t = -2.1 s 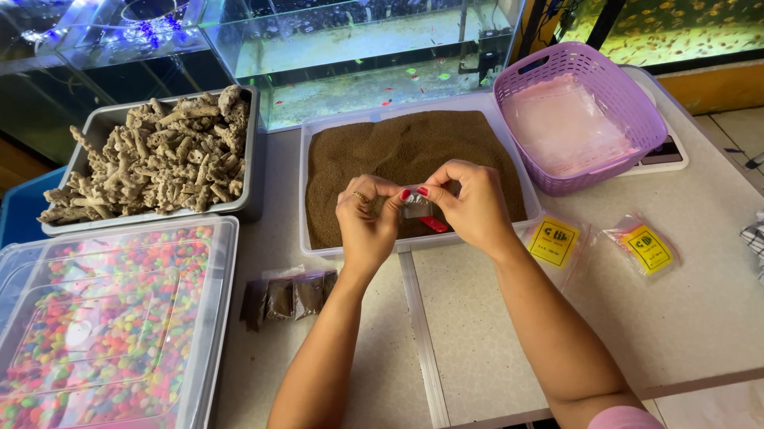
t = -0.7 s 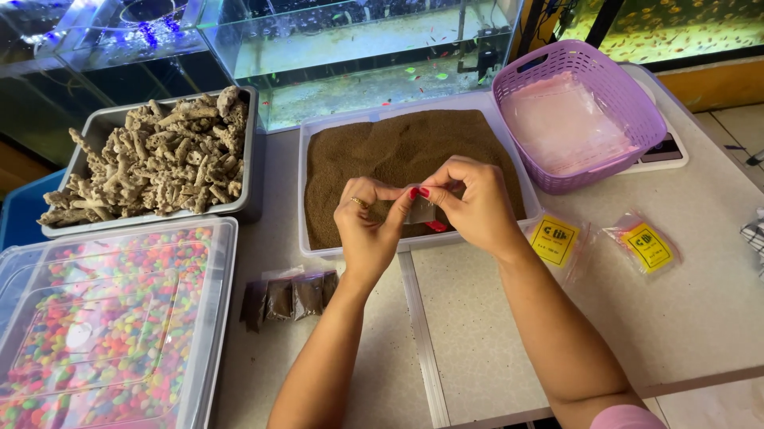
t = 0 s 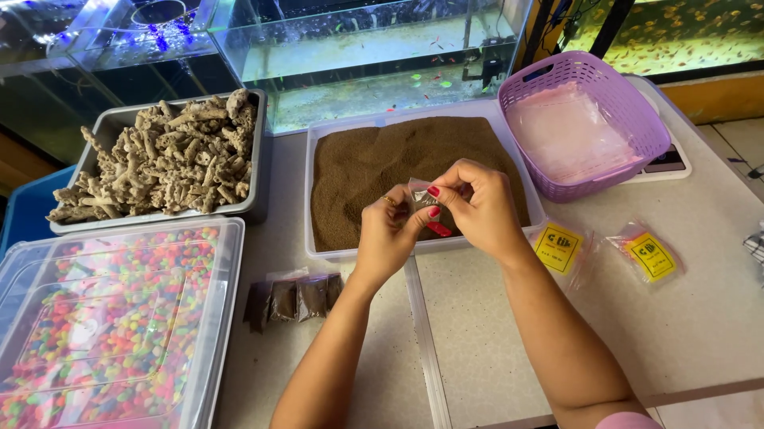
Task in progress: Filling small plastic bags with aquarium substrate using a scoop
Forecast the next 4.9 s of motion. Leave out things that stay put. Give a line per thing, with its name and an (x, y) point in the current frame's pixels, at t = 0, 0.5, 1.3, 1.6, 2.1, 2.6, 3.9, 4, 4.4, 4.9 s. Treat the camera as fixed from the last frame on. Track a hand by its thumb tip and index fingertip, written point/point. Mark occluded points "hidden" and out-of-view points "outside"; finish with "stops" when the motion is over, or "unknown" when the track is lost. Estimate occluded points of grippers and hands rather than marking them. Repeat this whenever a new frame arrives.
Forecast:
small zip bag filled with brown substrate: (421, 199) (419, 202) (422, 212) (420, 212) (428, 207) (422, 200) (280, 286) (284, 285) (295, 291) (286, 295)
left hand: (432, 213)/(423, 201) (446, 213)/(431, 206) (417, 195)/(417, 201) (410, 194)/(411, 198) (426, 194)/(428, 192) (427, 211)/(416, 197) (305, 292)/(288, 277) (307, 294)/(287, 277) (322, 296)/(330, 286) (417, 249)/(419, 235)
right hand: (430, 186)/(434, 189) (427, 188)/(430, 187) (429, 196)/(433, 194) (433, 193)/(433, 191) (438, 185)/(437, 188) (472, 171)/(467, 164) (547, 146)/(542, 151) (600, 133)/(590, 129) (651, 175)/(647, 162) (582, 267)/(581, 259)

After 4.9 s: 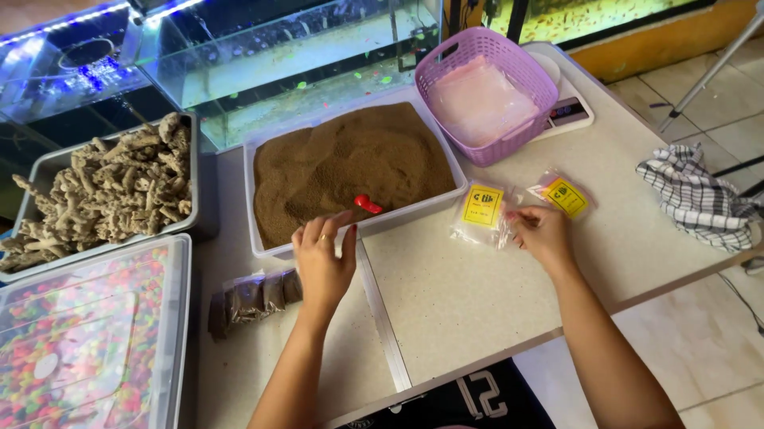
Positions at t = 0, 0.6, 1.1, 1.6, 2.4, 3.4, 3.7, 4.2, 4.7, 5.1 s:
small clear zip bag: (510, 223) (509, 220) (530, 217) (435, 188) (347, 186) (355, 177) (351, 180) (354, 182) (354, 174) (354, 173)
left hand: (352, 228)/(350, 215) (332, 226)/(336, 216) (330, 225)/(334, 213) (350, 206)/(350, 189) (350, 175)/(353, 179) (364, 179)/(356, 168) (357, 174)/(347, 181) (342, 171)/(344, 172) (358, 176)/(350, 185) (360, 174)/(351, 169)
right hand: (513, 219)/(512, 213) (510, 215)/(516, 211) (542, 213)/(557, 198) (453, 171)/(449, 166) (346, 171)/(341, 155) (356, 170)/(368, 173) (349, 168)/(348, 147) (358, 175)/(359, 175) (347, 172)/(346, 157) (356, 164)/(355, 162)

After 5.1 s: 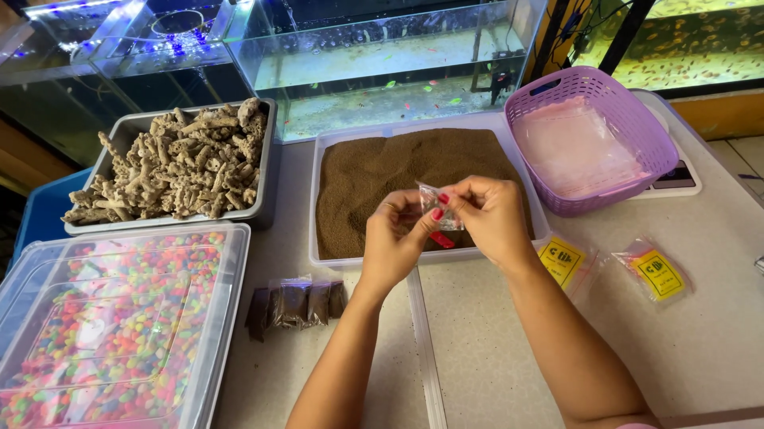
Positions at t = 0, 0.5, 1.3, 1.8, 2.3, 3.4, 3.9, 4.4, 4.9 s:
small clear zip bag: (438, 206) (436, 210) (435, 223) (428, 226) (430, 224) (427, 215) (431, 204) stops
left hand: (448, 210)/(436, 201) (430, 203)/(431, 199) (430, 205)/(434, 204) (426, 201)/(424, 202) (435, 203)/(433, 205) (427, 202)/(419, 207) (444, 205)/(431, 191) (426, 201)/(428, 219) (439, 205)/(425, 187)
right hand: (440, 195)/(440, 193) (435, 201)/(437, 211) (435, 200)/(436, 194) (429, 206)/(428, 191) (426, 209)/(424, 189) (426, 206)/(430, 191) (440, 205)/(437, 208) (434, 204)/(433, 208) (441, 196)/(441, 199)

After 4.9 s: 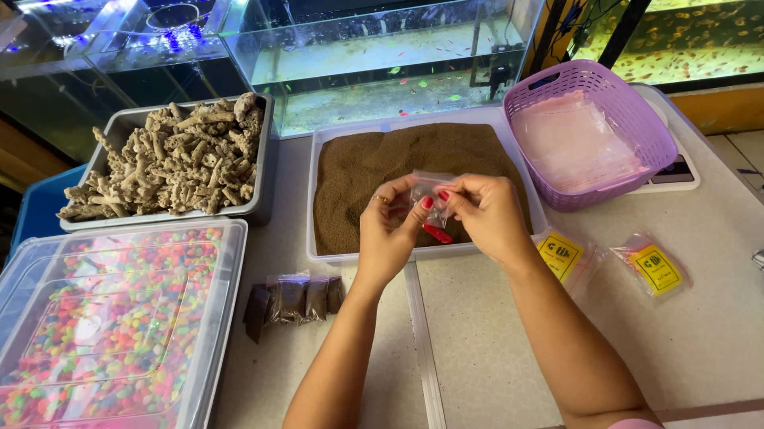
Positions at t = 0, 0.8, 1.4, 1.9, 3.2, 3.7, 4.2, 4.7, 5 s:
small clear zip bag: (431, 197) (428, 208) (423, 219) (422, 213) (422, 217) (432, 196) (429, 195) (435, 200) (436, 204)
left hand: (436, 200)/(423, 182) (437, 201)/(432, 203) (425, 197)/(422, 198) (429, 202)/(418, 205) (436, 211)/(414, 212) (438, 208)/(432, 206) (433, 208)/(425, 209) (432, 204)/(424, 181) (441, 211)/(436, 181)
right hand: (438, 191)/(438, 194) (437, 193)/(436, 189) (431, 198)/(426, 194) (428, 204)/(425, 182) (428, 204)/(426, 194) (433, 204)/(444, 187) (439, 191)/(442, 185) (435, 208)/(443, 187) (436, 200)/(438, 185)

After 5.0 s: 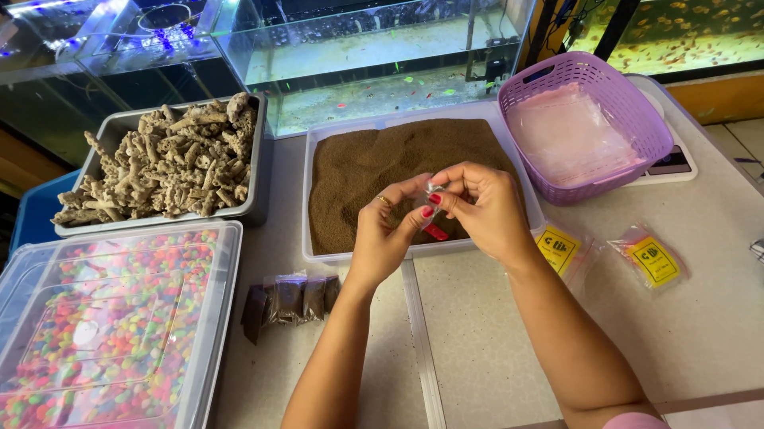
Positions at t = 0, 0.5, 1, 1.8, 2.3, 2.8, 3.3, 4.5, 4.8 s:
small clear zip bag: (430, 200) (418, 212) (390, 199) (379, 200) (389, 201) (394, 204) (388, 202) (393, 203) (383, 204)
red plastic scoop: (434, 230) (434, 230) (434, 230) (429, 221) (427, 211) (425, 210) (424, 210) (425, 198) (421, 201)
left hand: (435, 207)/(430, 177) (422, 201)/(420, 195) (407, 193)/(398, 188) (389, 190)/(372, 188) (404, 199)/(386, 188) (385, 194)/(377, 192) (411, 198)/(393, 195) (412, 216)/(394, 163) (401, 213)/(385, 166)
right hand: (431, 196)/(432, 181) (425, 203)/(427, 181) (429, 197)/(432, 180) (443, 231)/(440, 226) (438, 210)/(435, 206) (439, 208)/(435, 207) (439, 208)/(435, 205) (441, 187)/(436, 185) (435, 194)/(428, 191)

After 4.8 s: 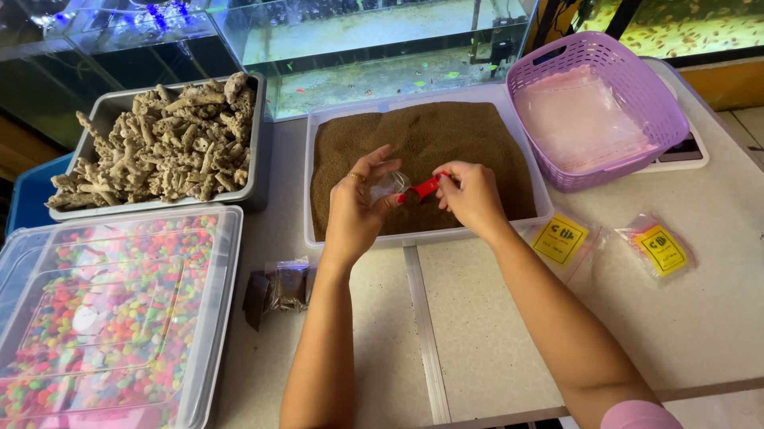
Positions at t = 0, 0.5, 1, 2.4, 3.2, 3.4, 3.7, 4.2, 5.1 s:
small clear zip bag: (388, 189) (379, 190) (384, 190) (390, 185) (378, 179) (381, 179) (381, 180) (380, 180) (407, 187)
red plastic scoop: (426, 187) (433, 181) (442, 170) (424, 173) (439, 175) (431, 185) (433, 188) (435, 175) (447, 169)
left hand: (406, 199)/(390, 150) (396, 200)/(381, 153) (402, 200)/(386, 155) (420, 192)/(394, 146) (400, 182)/(367, 142) (403, 183)/(370, 144) (403, 184)/(371, 145) (401, 183)/(371, 145) (424, 200)/(405, 152)
right hand: (441, 180)/(433, 177) (457, 168)/(450, 166) (473, 157)/(465, 154) (451, 164)/(441, 165) (461, 165)/(452, 162) (446, 177)/(439, 175) (450, 177)/(442, 177) (463, 163)/(457, 163) (478, 157)/(468, 154)

